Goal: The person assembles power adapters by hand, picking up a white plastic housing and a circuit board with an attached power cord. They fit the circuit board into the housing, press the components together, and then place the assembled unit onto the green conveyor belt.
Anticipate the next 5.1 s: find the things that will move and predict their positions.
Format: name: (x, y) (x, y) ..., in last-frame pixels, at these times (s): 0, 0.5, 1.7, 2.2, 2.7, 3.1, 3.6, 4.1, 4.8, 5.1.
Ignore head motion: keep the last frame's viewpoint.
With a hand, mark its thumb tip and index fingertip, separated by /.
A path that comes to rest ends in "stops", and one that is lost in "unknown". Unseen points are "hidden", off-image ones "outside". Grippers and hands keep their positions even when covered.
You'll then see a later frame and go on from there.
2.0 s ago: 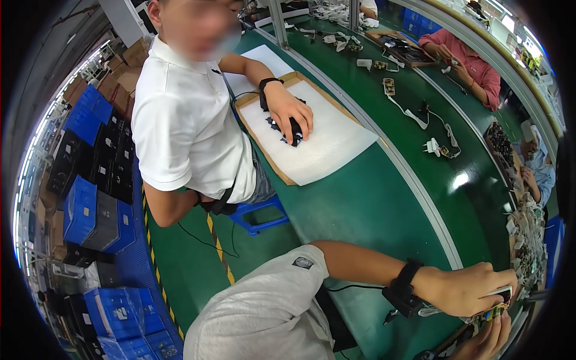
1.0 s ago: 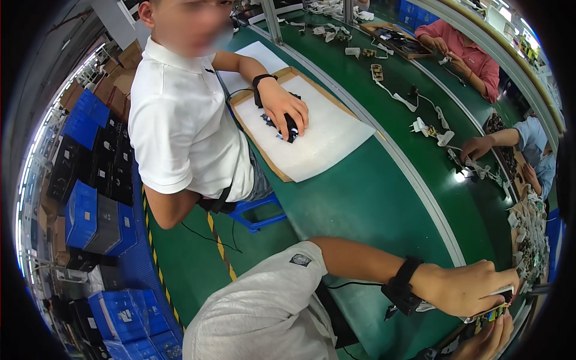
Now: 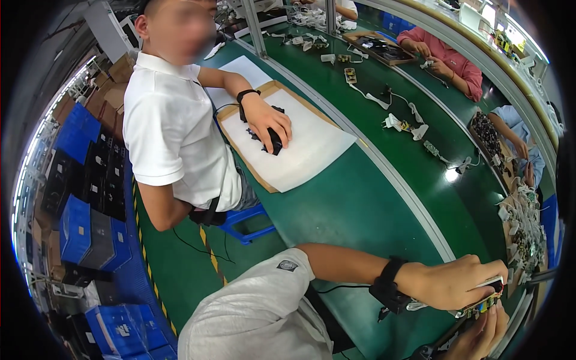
white power adapter with circuit board and cord: (487, 296) (489, 304) (493, 309) (492, 311) (490, 296) (495, 290) (494, 287) (495, 305) (500, 297) (508, 293)
left hand: (488, 293)/(494, 283) (490, 303)/(502, 290) (495, 306)/(502, 297) (492, 306)/(504, 297) (492, 288)/(500, 281) (501, 278)/(505, 274) (500, 275)/(502, 275) (497, 299)/(500, 299) (505, 290)/(506, 290) (509, 293)/(512, 286)
right hand: (490, 308)/(498, 303) (492, 317)/(501, 310) (498, 318)/(506, 313) (487, 325)/(495, 320) (490, 308)/(500, 301) (491, 301)/(501, 292) (486, 298)/(496, 291) (494, 309)/(519, 303) (499, 304)/(513, 297) (501, 307)/(518, 298)

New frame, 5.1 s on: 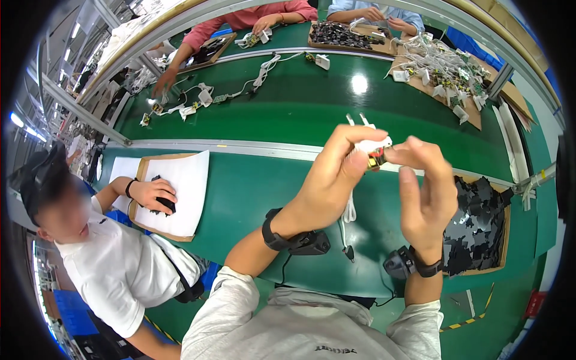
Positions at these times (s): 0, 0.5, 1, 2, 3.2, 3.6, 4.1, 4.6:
white power adapter with circuit board and cord: (373, 151) (380, 162) (376, 165) (368, 160) (376, 158) (340, 129) (229, 199) (353, 83)
white power adapter with circuit board and cord: hidden hidden hidden (312, 125) (312, 125) (312, 125) (312, 125) (336, 135)
left hand: (363, 153)/(379, 137) (394, 182)/(402, 160) (397, 202)/(403, 163) (366, 178)/(369, 142) (382, 174)/(381, 136) (365, 159)/(348, 121) (236, 274)/(217, 164) (359, 95)/(343, 72)
right hand: (397, 171)/(400, 142) (399, 177)/(412, 131) (389, 186)/(404, 132) (370, 180)/(377, 162) (385, 176)/(394, 158) (376, 176)/(387, 140) (359, 232)/(346, 214) (468, 171)/(468, 145)

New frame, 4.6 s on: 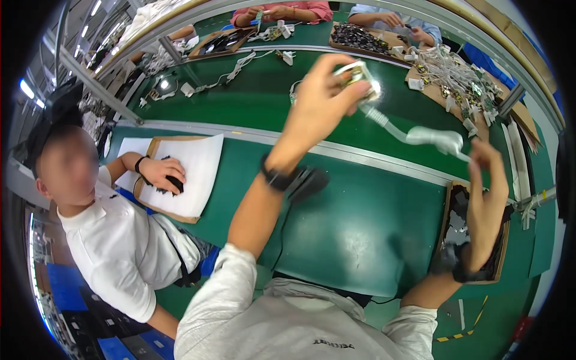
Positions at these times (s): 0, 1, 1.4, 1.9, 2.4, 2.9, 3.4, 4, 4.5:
white power adapter with circuit board and cord: (357, 83) (333, 77) stops
white power adapter with circuit board and cord: (330, 128) (374, 153) (376, 159) (383, 168) (357, 202) (377, 198) (382, 177) (381, 157) (398, 159)
black insulating sheet: hidden hidden hidden hidden hidden hidden hidden (392, 157) (400, 175)
left hand: (360, 94)/(347, 71) (365, 166)/(371, 142) (372, 193)/(374, 124) (377, 175)/(387, 135) (370, 213)/(382, 188) (388, 195)/(405, 181) (394, 173)/(405, 156) (388, 163)/(395, 139) (394, 154)/(407, 146)
right hand: (462, 181)/(464, 155) (396, 194)/(404, 158) (385, 203)/(396, 183) (409, 168)/(415, 164) (398, 194)/(410, 179) (466, 229)/(470, 219) (474, 225)/(478, 218) (408, 181)/(407, 166) (431, 174)/(430, 160)

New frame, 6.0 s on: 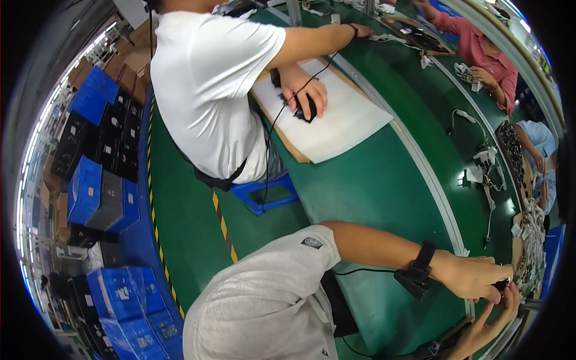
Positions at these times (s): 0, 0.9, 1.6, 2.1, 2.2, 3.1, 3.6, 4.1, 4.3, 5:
white power adapter with circuit board and cord: (502, 279) (495, 288) (499, 298) (495, 295) (488, 292) (490, 299) (486, 309) (504, 296) (503, 305) (506, 312)
black insulating sheet: (500, 285) (491, 293) (499, 305) (495, 302) (493, 302) (492, 297) (484, 303) (510, 288) (510, 297) hidden
left hand: (490, 301)/(494, 284) (485, 306)/(495, 289) (488, 309)/(493, 299) (486, 306)/(499, 294) (480, 309)/(494, 295) (493, 304)/(498, 299) (481, 305)/(487, 305) (509, 291)/(517, 287) (509, 299)/(516, 294) (515, 306)/(515, 302)
right hand: (502, 291)/(512, 282) (495, 305)/(498, 300) (502, 317)/(507, 309) (497, 314)/(503, 308) (496, 314)/(501, 310) (487, 317)/(499, 307) (484, 327)/(501, 318) (484, 320)/(498, 314) (488, 323)/(502, 318) (494, 319)/(506, 316)

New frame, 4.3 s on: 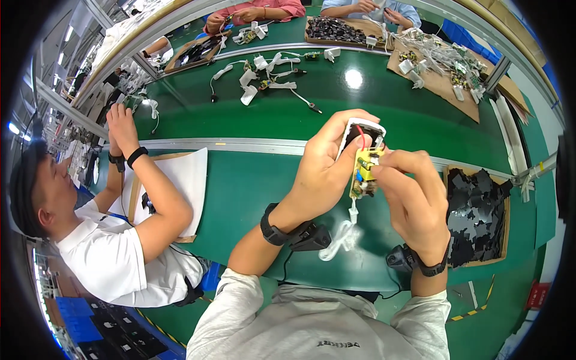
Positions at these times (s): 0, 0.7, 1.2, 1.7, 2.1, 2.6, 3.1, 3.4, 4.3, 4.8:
white power adapter with circuit board and cord: (363, 153) (390, 145) (411, 171) (418, 173) (415, 151) (427, 163) (440, 178) (441, 165) (448, 161) (452, 180)
left hand: (361, 138)/(370, 118) (378, 130)/(396, 119) (415, 195)/(422, 162) (417, 178)/(424, 158) (422, 165)/(418, 135) (428, 184)/(447, 171) (450, 210)/(460, 182) (442, 188)/(451, 157) (448, 174)/(444, 140) (451, 191)/(452, 155)
right hand: (383, 184)/(377, 166) (391, 169)/(392, 150) (428, 177)/(447, 164) (430, 176)/(445, 174) (430, 170)/(436, 164) (441, 181)/(452, 156) (447, 191)/(463, 152) (442, 192)/(455, 152) (449, 172)/(459, 157) (456, 191)/(465, 175)

